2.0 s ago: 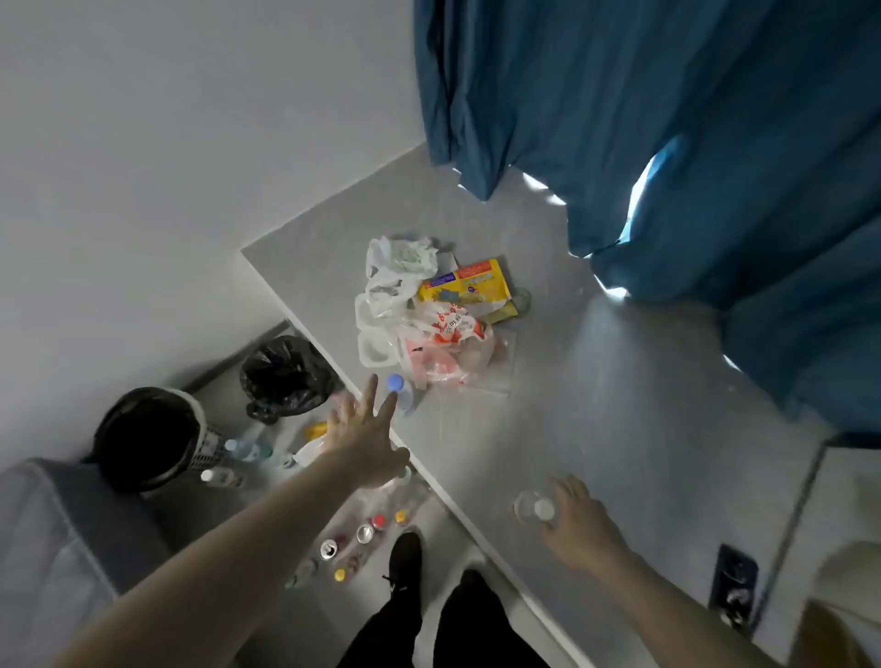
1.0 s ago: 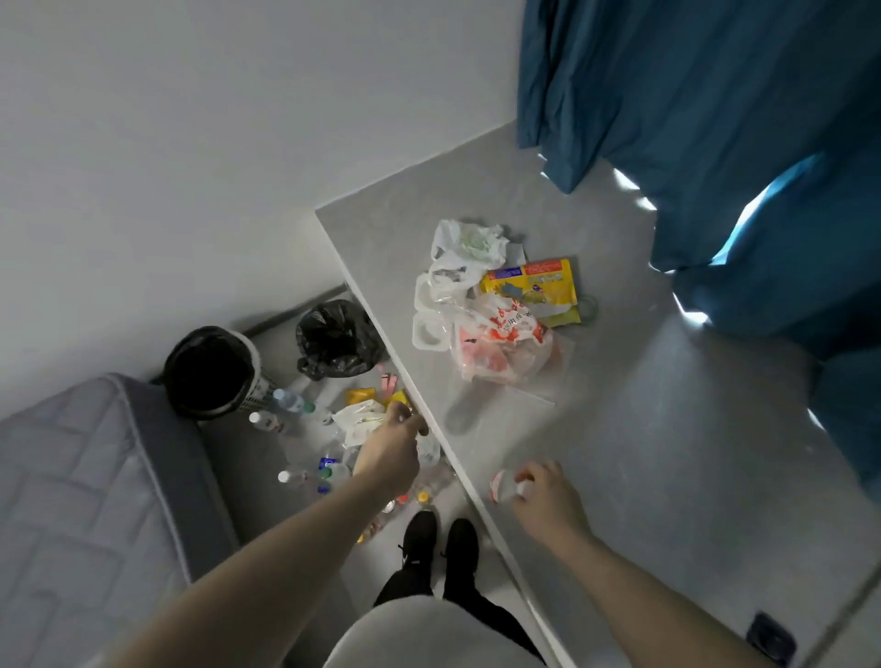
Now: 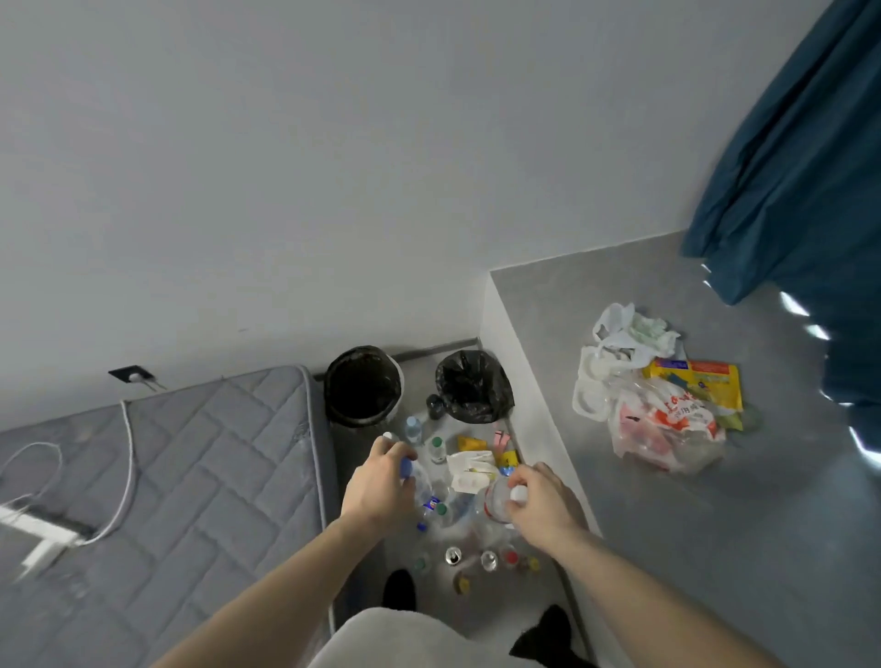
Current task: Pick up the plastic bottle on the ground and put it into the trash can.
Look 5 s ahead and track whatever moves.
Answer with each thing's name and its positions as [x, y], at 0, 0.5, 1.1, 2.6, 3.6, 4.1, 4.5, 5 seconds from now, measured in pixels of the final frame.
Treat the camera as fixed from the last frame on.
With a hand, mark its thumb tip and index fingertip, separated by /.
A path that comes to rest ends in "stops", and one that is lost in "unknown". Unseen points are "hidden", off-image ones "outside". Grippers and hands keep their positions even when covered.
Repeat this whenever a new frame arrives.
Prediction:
clear bottle with blue cap: [417, 477] [381, 462] [370, 400] [367, 381] [369, 381] stops
clear bottle with white cap and red label: [504, 499] [476, 472] [460, 414] [377, 377] [370, 380] stops
left hand: [410, 477]/[414, 457] [369, 459]/[374, 440] [355, 384]/[363, 373] [360, 374]/[364, 367] [367, 375]/[373, 375] [350, 370]/[359, 366] [316, 363]/[313, 367] [318, 365]/[311, 369]
right hand: [511, 498]/[510, 488] [496, 482]/[490, 464] [468, 416]/[467, 406] [389, 376]/[394, 368] [377, 382]/[378, 376] [375, 386]/[376, 379] stops

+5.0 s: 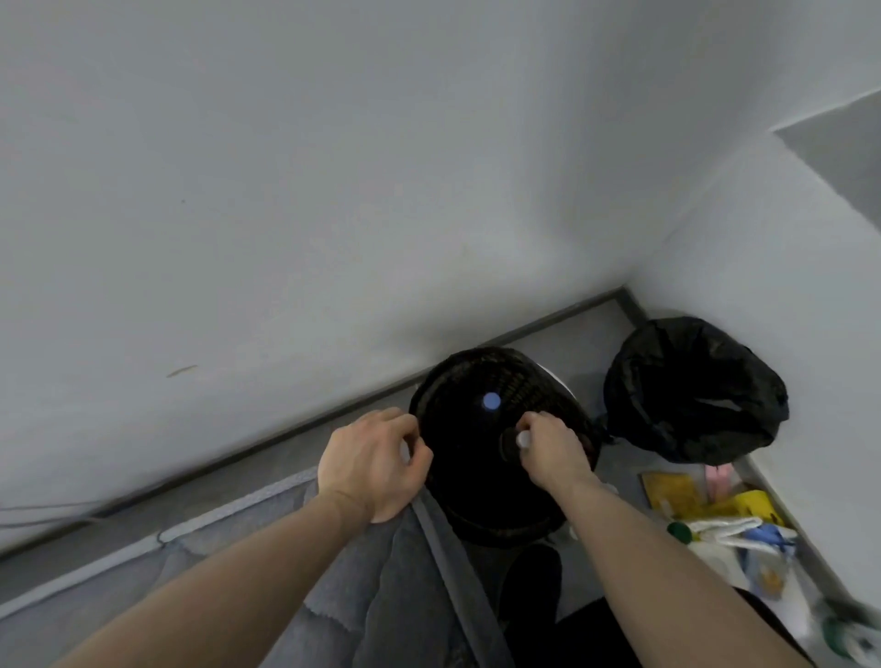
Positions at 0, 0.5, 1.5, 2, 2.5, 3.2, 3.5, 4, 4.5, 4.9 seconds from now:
clear bottle with white cap and red label: [516, 442] [515, 436] [518, 428] [514, 423] [510, 426] [518, 424] stops
clear bottle with green cap: [676, 532] [676, 532] [676, 532] [676, 532] [676, 532] [676, 532] [676, 532] [676, 532] [676, 532] [656, 555]
left hand: [423, 440]/[407, 453] [424, 441]/[409, 449] [419, 441]/[406, 450] [417, 442]/[404, 453] [417, 440]/[405, 450] [414, 441]/[403, 448] [422, 478]/[405, 476] outside/[701, 626] [609, 609]/[603, 548] [585, 592]/[587, 557]
right hand: [529, 445]/[518, 434] [528, 436]/[516, 426] [542, 430]/[528, 423] [544, 417]/[529, 406] [540, 420]/[525, 419] [552, 472]/[543, 428] [697, 557]/[683, 507] outside [694, 588]/[689, 534] [680, 578]/[662, 550]

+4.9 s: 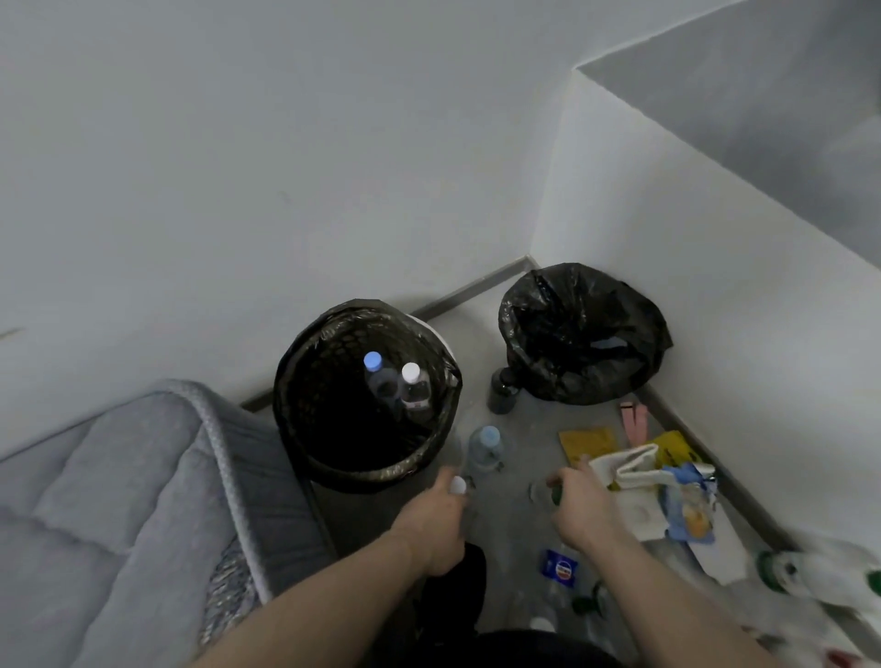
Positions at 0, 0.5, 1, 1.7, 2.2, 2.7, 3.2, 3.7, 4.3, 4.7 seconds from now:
water bottle with white cap and red label: [458, 488] [451, 486] [456, 475] [367, 536] [309, 389] [328, 395] [347, 391] hidden hidden hidden
clear bottle with green cap: [545, 493] [551, 500] [549, 497] [517, 494] [425, 445] [391, 400] [400, 409] [404, 411] [408, 413] [410, 414]
left hand: [455, 530]/[465, 499] [446, 569]/[452, 497] [458, 515]/[464, 503] [372, 496]/[386, 486] [309, 345]/[323, 340] [328, 366]/[337, 367] [347, 376]/[349, 370] [352, 386]/[352, 378] [352, 384]/[351, 375] [337, 377]/[337, 369]
right hand: [563, 509]/[548, 485] [574, 508]/[561, 478] [563, 495]/[553, 469] [529, 479]/[527, 444] [449, 415]/[448, 387] [407, 373]/[404, 353] [400, 396]/[394, 377] [416, 393]/[408, 377] [424, 393]/[414, 396] [422, 395]/[407, 387]

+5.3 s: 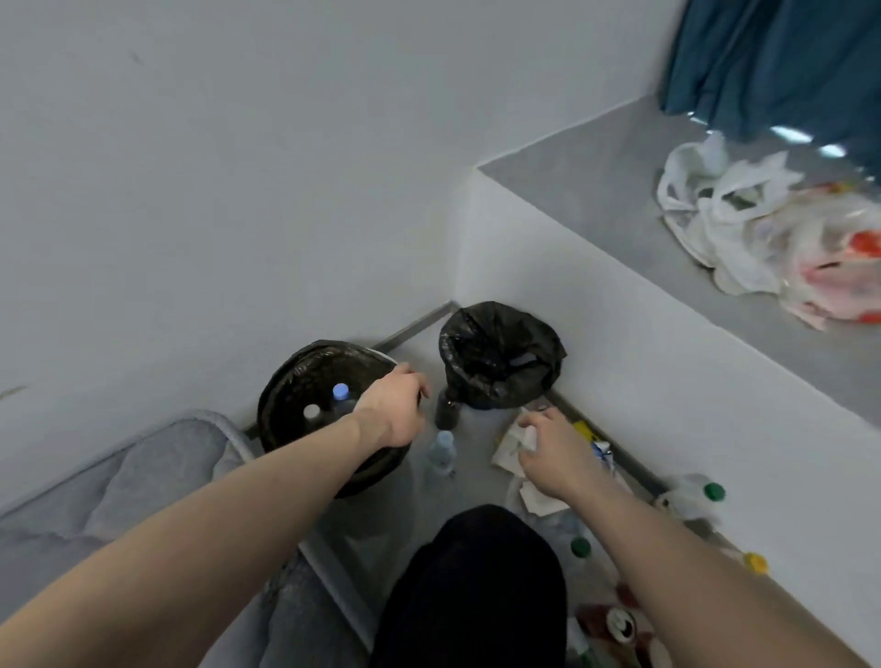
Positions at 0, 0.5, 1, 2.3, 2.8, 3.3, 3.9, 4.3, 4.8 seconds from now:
pale blue bottle with light blue cap: [442, 453] [442, 453] [462, 452] [523, 460] [404, 389] [315, 399] [316, 432] [322, 446] [328, 445]
clear bottle with green cap: [577, 554] [577, 554] [582, 542] [623, 478] [505, 355] [370, 368] [347, 426] [352, 447] [355, 450]
left hand: [416, 410]/[429, 400] [490, 488]/[490, 469] [466, 476]/[463, 436] [527, 449]/[527, 436] [405, 367]/[395, 357] [311, 376]/[312, 375] [301, 429]/[310, 421] [311, 441]/[317, 429] [314, 434]/[320, 417]
right hand: [526, 454]/[519, 428] [624, 564]/[624, 530] [578, 557]/[580, 523] [622, 464]/[622, 455] [510, 335]/[504, 326] [379, 351]/[378, 341] [346, 420]/[342, 411] [358, 443]/[347, 432] [390, 421]/[374, 411]

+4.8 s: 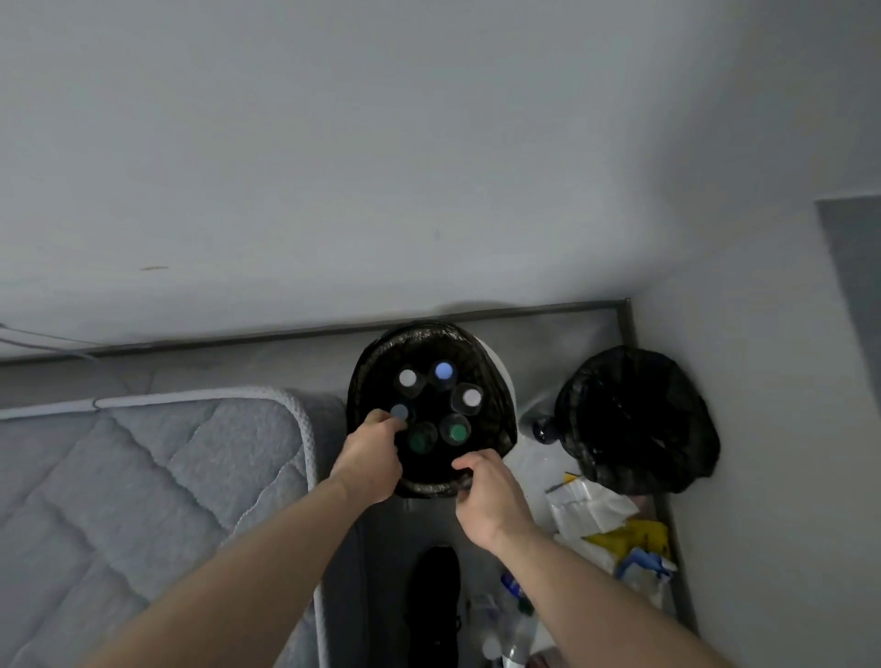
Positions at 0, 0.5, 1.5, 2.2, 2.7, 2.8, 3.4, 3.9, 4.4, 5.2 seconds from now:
left hand: [389, 447]/[404, 421] outside outside outside unknown
right hand: [463, 491]/[455, 459] outside outside outside outside unknown

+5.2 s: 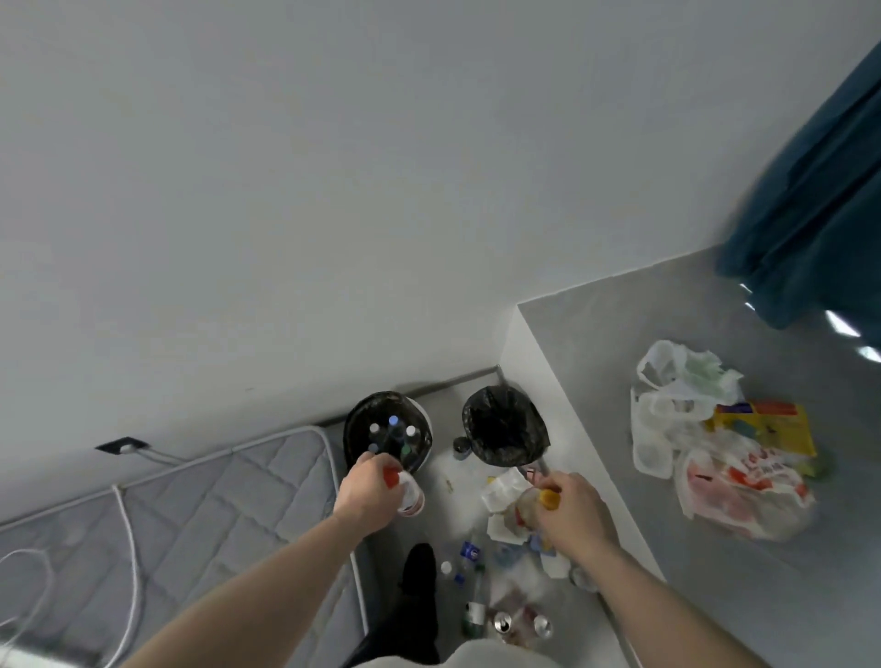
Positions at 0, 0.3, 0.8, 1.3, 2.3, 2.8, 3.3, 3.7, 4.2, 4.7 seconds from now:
clear bottle with red cap: [405, 490] [377, 477] [370, 435] [384, 420] [386, 433] stops
clear bottle with yellow cap and red label: [534, 507] [494, 492] [435, 431] [412, 403] [404, 407] [373, 393] [376, 397] [375, 406] stops
left hand: [398, 480]/[403, 470] [371, 476]/[373, 466] [363, 430]/[368, 426] [379, 415]/[384, 414] [363, 433]/[369, 425] [329, 433]/[329, 429] stops
right hand: [535, 501]/[534, 489] [505, 490]/[503, 476] [445, 437]/[447, 431] [419, 412]/[421, 406] [412, 415]/[414, 407] [384, 399]/[382, 392] [379, 402]/[381, 395] [379, 401]/[381, 394] [377, 408]/[376, 402] [375, 409]/[377, 393]

